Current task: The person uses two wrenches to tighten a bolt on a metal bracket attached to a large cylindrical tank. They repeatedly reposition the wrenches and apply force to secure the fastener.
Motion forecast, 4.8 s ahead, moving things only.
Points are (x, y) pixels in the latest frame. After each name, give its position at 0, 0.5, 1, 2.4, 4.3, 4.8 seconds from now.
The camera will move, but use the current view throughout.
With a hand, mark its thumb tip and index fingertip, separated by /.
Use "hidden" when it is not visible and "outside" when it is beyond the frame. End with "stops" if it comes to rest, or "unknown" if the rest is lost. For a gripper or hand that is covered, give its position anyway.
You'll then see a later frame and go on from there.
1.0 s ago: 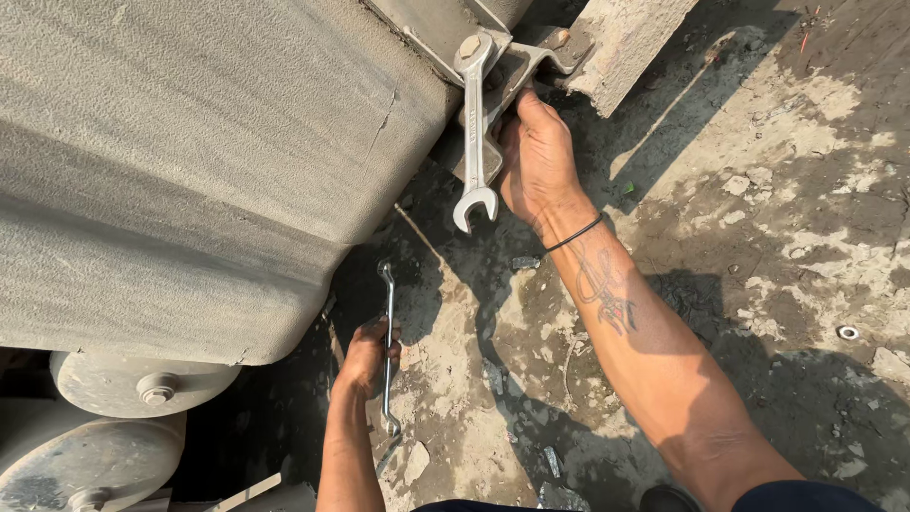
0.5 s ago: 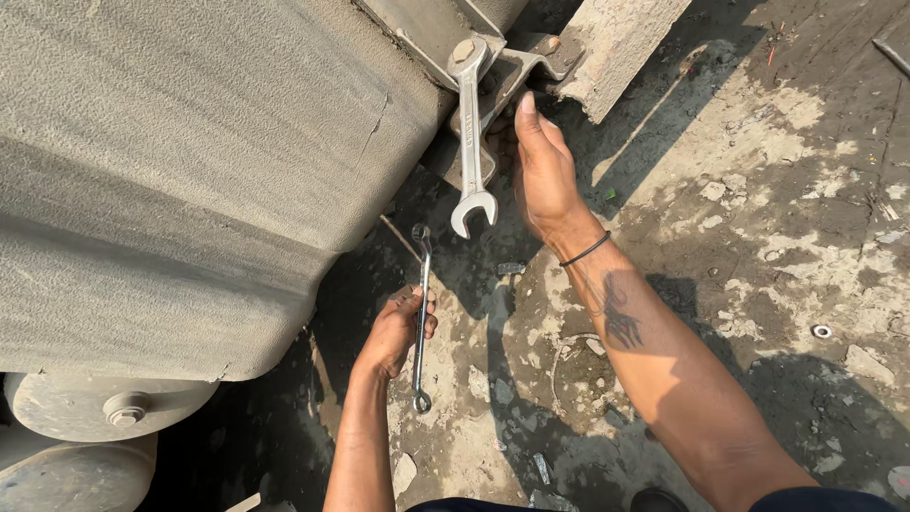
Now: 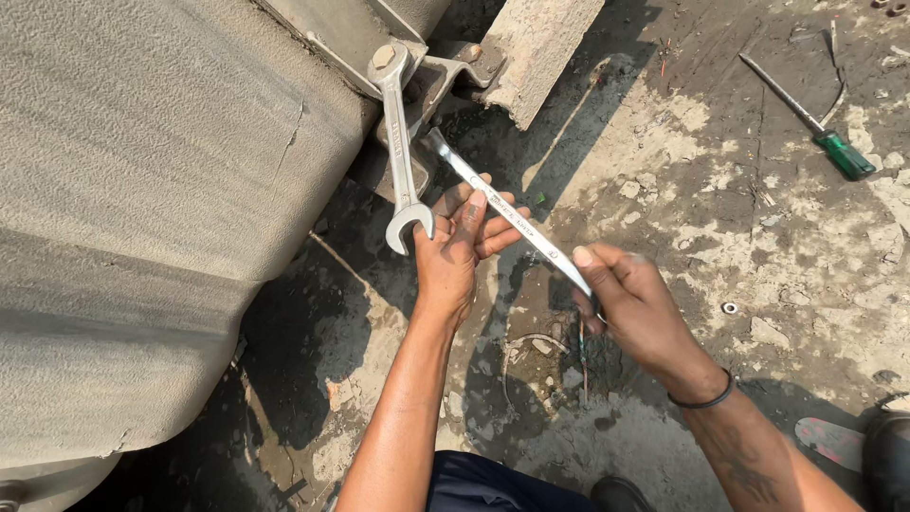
long chrome double-ended ring wrench: (518, 222) (604, 149) (450, 264) (611, 138) hidden (673, 187)
left hand: (481, 198)/(490, 186) (525, 187)/(528, 140) (452, 233)/(491, 217) (520, 165)/(555, 149) unknown
right hand: (579, 267)/(560, 287) (698, 139)/(688, 165) (433, 369)/(419, 342) (712, 135)/(698, 162) unknown

